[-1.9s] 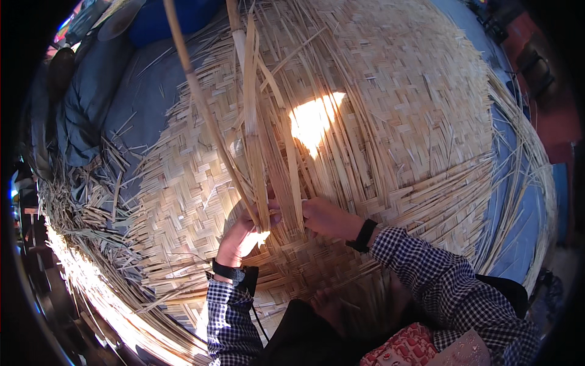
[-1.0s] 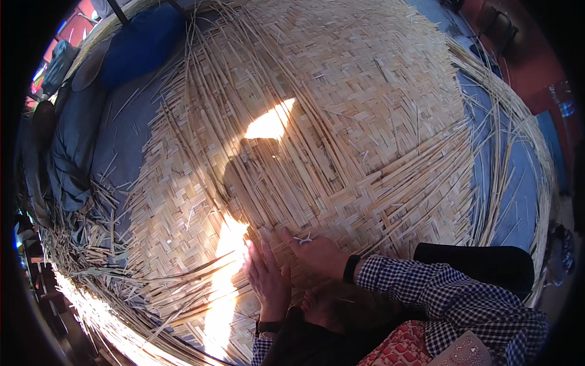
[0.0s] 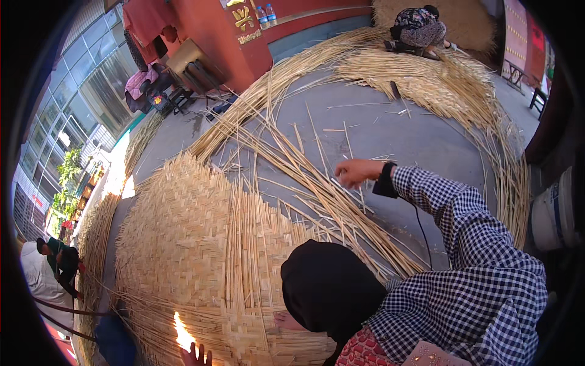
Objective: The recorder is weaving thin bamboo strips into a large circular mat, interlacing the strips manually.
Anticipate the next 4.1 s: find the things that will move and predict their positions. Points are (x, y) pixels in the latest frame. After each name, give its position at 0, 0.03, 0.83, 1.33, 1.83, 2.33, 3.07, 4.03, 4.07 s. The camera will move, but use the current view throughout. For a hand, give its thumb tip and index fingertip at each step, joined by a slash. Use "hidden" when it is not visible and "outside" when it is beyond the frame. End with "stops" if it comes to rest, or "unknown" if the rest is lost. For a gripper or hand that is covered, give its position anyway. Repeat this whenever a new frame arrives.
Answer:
long thin bamboo strip: hidden hidden (313, 190) (204, 142) (218, 348) (225, 317) hidden (212, 365) outside
left hand: (184, 356)/(182, 346) (196, 347)/(192, 340) (269, 365)/(256, 351) (264, 336)/(239, 311) outside outside outside outside outside
right hand: (334, 182)/(331, 178) (351, 193)/(349, 189) (341, 215)/(339, 212) (181, 147)/(150, 188) outside (250, 241)/(242, 233) (210, 263)/(207, 263) (225, 337)/(226, 333) (222, 334)/(222, 331)

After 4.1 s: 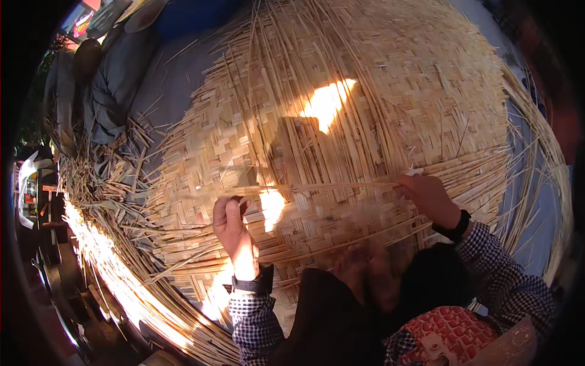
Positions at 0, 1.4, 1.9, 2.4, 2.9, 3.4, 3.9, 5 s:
bunch of flat bamboo strips: (274, 119) (264, 93) (262, 102) (267, 101) (268, 104) (269, 99) (267, 97) (266, 113)
left hand: (236, 200)/(243, 193) (266, 171)/(264, 170) (269, 174)/(263, 170) (274, 188)/(277, 188) (271, 179)/(273, 184) (268, 165)/(270, 160) (273, 168)/(272, 160) (217, 211)/(211, 213)
right hand: (392, 196)/(394, 192) (341, 181)/(333, 178) (301, 162)/(298, 158) (297, 165)/(290, 163) (289, 169)/(278, 169) (297, 170)/(292, 161) (292, 183)/(288, 187) (322, 194)/(326, 189)

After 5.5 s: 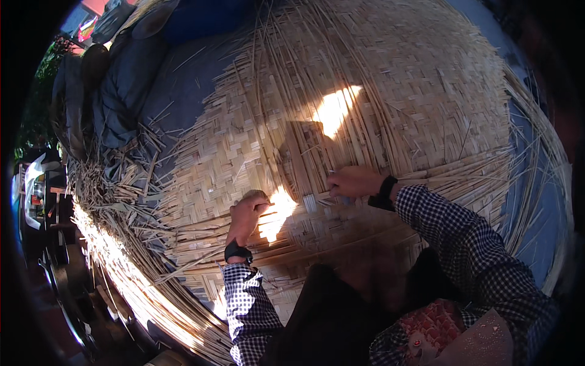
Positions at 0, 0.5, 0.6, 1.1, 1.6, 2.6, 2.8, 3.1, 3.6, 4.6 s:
short tapered bamboo strip: hidden hidden (239, 165) (236, 162) (246, 156) (267, 142) (271, 140) hidden hidden hidden
left hand: (267, 207)/(266, 205) (316, 182)/(316, 182) (289, 176)/(305, 183) (299, 177)/(309, 187) (321, 204)/(298, 182) (318, 172)/(333, 179) (334, 163)/(342, 172) (342, 183)/(333, 174) (380, 166)/(377, 163) (366, 173)/(360, 169)
right hand: (333, 195)/(339, 193) (354, 164)/(341, 154) (339, 165)/(332, 157) (318, 160)/(314, 155) (353, 192)/(347, 165) (354, 168)/(355, 155) (356, 171)/(353, 167) (376, 175)/(374, 146) (408, 126)/(398, 111) (415, 164)/(410, 148)

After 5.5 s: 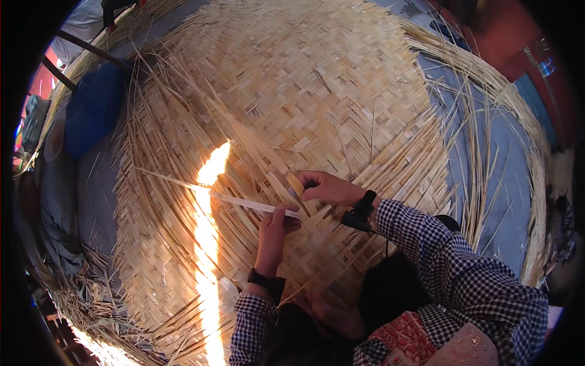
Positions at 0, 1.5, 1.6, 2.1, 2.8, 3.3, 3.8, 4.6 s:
left hand: (279, 202)/(296, 208) (194, 265)/(196, 263) (193, 262)/(196, 264) (190, 260)/(189, 260) (110, 340)/(105, 311) (95, 318)/(88, 283) (229, 240)/(231, 208) (317, 265)/(303, 242)
right hand: (302, 197)/(302, 195) (171, 242)/(172, 233) (170, 243)/(172, 233) (180, 236)/(180, 221) (275, 37)/(250, 42) (387, 26)/(348, 17) (473, 235)/(464, 210) (469, 256)/(469, 254)

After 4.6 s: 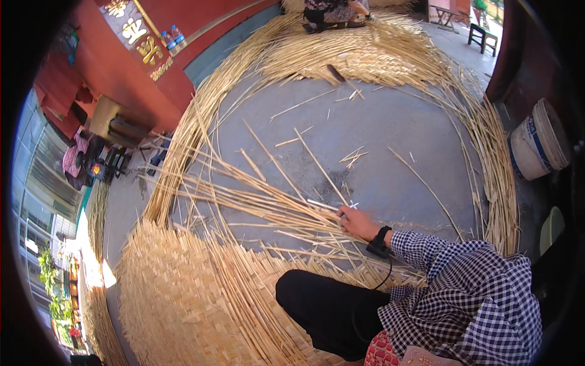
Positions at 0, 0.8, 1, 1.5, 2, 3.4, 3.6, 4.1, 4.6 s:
long thin bamboo strip: (306, 203) outside outside outside outside outside outside outside outside
right hand: (340, 221)/(340, 216) (358, 362)/outside (343, 359)/(330, 365) (176, 299)/(169, 309) outside outside outside outside outside

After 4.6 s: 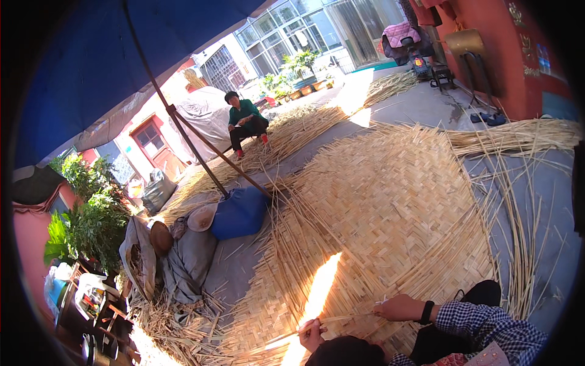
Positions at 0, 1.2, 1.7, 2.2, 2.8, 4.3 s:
long thin bamboo strip: (343, 318) (493, 255) hidden hidden hidden hidden
long thin bamboo strip: hidden hidden hidden hidden (543, 255) (428, 289)
left hand: (314, 321)/(312, 321) (330, 304)/(332, 305) (402, 302)/(403, 301) (440, 284)/(439, 284) (426, 223)/(428, 220) (402, 323)/(411, 292)
right hand: (380, 313)/(381, 310) (496, 317)/(499, 315) (520, 318)/(523, 315) (505, 321)/(509, 318) (522, 309)/(524, 310) (459, 307)/(457, 306)

